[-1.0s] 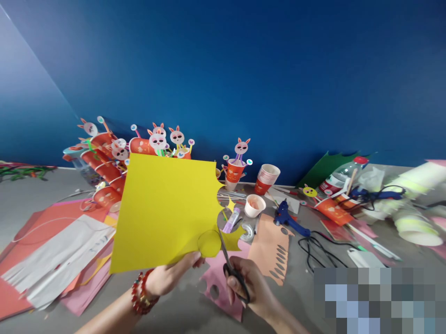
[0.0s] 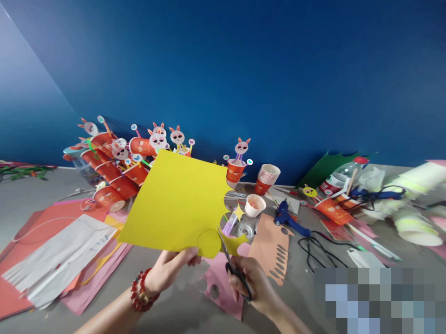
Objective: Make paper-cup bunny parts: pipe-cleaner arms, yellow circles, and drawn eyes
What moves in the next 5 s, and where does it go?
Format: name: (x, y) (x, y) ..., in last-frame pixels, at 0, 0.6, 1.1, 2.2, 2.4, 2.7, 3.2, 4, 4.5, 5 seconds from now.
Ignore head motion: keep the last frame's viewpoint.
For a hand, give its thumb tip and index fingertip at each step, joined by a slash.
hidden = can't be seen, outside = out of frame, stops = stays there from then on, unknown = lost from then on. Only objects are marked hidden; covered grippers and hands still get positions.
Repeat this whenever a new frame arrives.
yellow paper sheet: (178, 202) (182, 200) (190, 198) (197, 193) (195, 191) (197, 193) (199, 194) (208, 198) (209, 200) (212, 200)
left hand: (194, 245)/(194, 263) (195, 246)/(192, 263) (191, 241)/(191, 256) (189, 239)/(189, 255) (189, 237)/(186, 253) (189, 237)/(191, 245) (189, 239)/(190, 248) (196, 246)/(197, 253) (196, 245)/(197, 256) (197, 244)/(198, 252)
right hand: (228, 279)/(236, 280) (231, 279)/(238, 289) unknown

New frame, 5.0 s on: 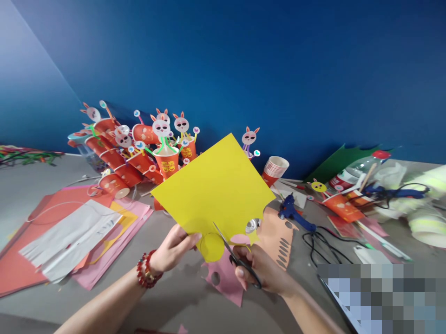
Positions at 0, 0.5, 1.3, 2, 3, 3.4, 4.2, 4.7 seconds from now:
yellow paper sheet: (216, 191) (219, 193) (228, 200) (230, 204) (237, 201) (238, 201) (241, 209) (243, 211)
left hand: (199, 233)/(201, 241) (200, 233)/(202, 241) (200, 235)/(204, 234) (200, 234)/(208, 219) (203, 235)/(204, 211) (203, 233)/(206, 210) (209, 245)/(211, 210) (209, 243)/(212, 210)
right hand: (231, 271)/(244, 271) (231, 271)/(245, 269) (231, 277)/(250, 263) (232, 278)/(253, 271) (223, 268)/(247, 264) (226, 269)/(229, 276) (226, 268)/(236, 272) (227, 269)/(236, 275)

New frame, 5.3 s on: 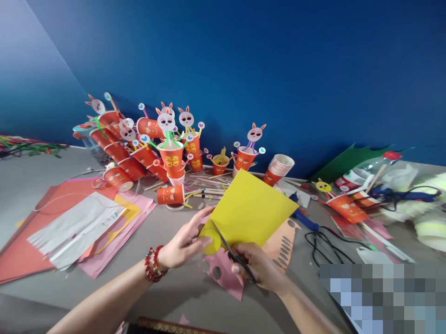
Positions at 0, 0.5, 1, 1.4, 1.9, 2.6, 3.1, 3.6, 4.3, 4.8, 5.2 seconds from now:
yellow paper sheet: (249, 211) (250, 212) (250, 210) (251, 215) (258, 217) (265, 217) (266, 206) (263, 206) (261, 208) (260, 208) (255, 207)
black-handled scissors: (232, 254) (232, 255) (233, 253) (234, 255) (235, 255) (241, 253) (242, 238) (241, 233) stops
left hand: (211, 238)/(216, 207) (210, 237)/(215, 208) (211, 229)/(209, 233) (213, 233)/(212, 243) (213, 234)/(214, 244) (217, 230)/(219, 224) (226, 210)/(228, 219) (224, 210)/(222, 222) (224, 210)/(226, 219) (224, 209)/(222, 222) (225, 209)/(220, 222)
right hand: (230, 266)/(239, 270) (231, 268)/(240, 269) (231, 264)/(241, 268) (226, 270)/(243, 265) (233, 271)/(244, 267) (241, 271)/(239, 271) (241, 254)/(238, 256) (241, 247)/(239, 251) (244, 247)/(244, 252) (243, 251)/(244, 251) (247, 248)/(248, 253)

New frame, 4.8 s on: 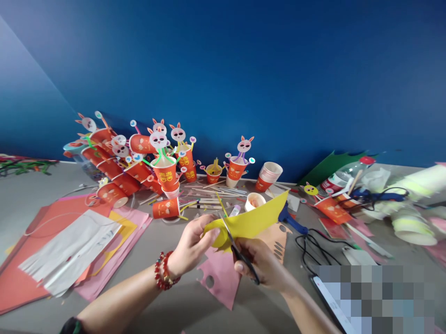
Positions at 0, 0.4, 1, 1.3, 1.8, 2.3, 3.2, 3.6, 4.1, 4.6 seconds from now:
yellow paper sheet: (249, 224) (245, 223) (245, 224) (240, 226) (240, 229) (239, 231) (238, 236) (238, 238) (240, 245) (237, 242)
black-handled scissors: (236, 250) (236, 247) (238, 247) (238, 248) (239, 250) (239, 250) (238, 252) (240, 255) (241, 262) (243, 260)
left hand: (217, 227)/(215, 238) (217, 226)/(213, 238) (219, 227)/(214, 240) (219, 228)/(214, 240) (222, 230)/(215, 244) (222, 230)/(221, 239) (222, 232)/(217, 244) (223, 234)/(214, 247) (223, 238)/(220, 245) (225, 237)/(225, 245)
right hand: (234, 267)/(238, 263) (238, 264)/(241, 265) (240, 262)/(245, 261) (239, 265)/(245, 263) (240, 266)/(246, 263) (239, 266)/(246, 262) (238, 270)/(243, 267) (245, 272)/(242, 273) (247, 281)/(239, 286) (241, 280)/(248, 271)

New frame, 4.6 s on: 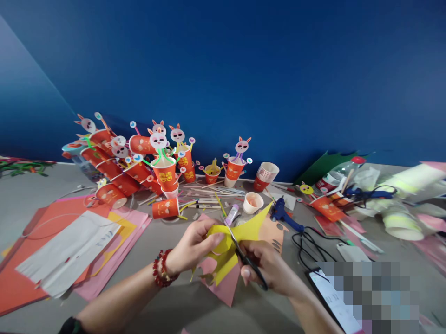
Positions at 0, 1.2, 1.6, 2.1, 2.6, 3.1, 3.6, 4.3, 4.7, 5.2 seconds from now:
yellow paper sheet: (236, 238) (235, 237) (235, 236) (233, 236) (233, 239) (233, 241) (232, 242) (231, 243) stops
left hand: (225, 233)/(225, 241) (224, 231)/(222, 241) (223, 231)/(225, 237) (224, 232)/(221, 241) (223, 232)/(223, 242) (224, 232)/(220, 243) (223, 231)/(219, 242) (223, 231)/(226, 237) (219, 223)/(223, 228) (220, 227)/(223, 234)
right hand: (240, 273)/(247, 266) (240, 267)/(245, 264) (240, 265)/(247, 264) (240, 264)/(251, 260) (237, 269)/(252, 262) (240, 269)/(255, 261) (243, 267)/(254, 260) (244, 265)/(256, 259) (241, 264)/(254, 259) (239, 266)/(248, 262)

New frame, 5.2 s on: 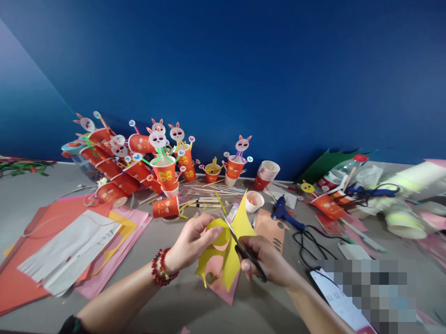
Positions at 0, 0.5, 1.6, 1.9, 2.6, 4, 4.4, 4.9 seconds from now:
right hand: (239, 266)/(248, 262) (241, 264)/(252, 261) (242, 266)/(253, 262) (241, 272)/(251, 265) (243, 271)/(250, 265) (246, 271)/(256, 262) (247, 272)/(257, 262) (246, 274)/(261, 262)

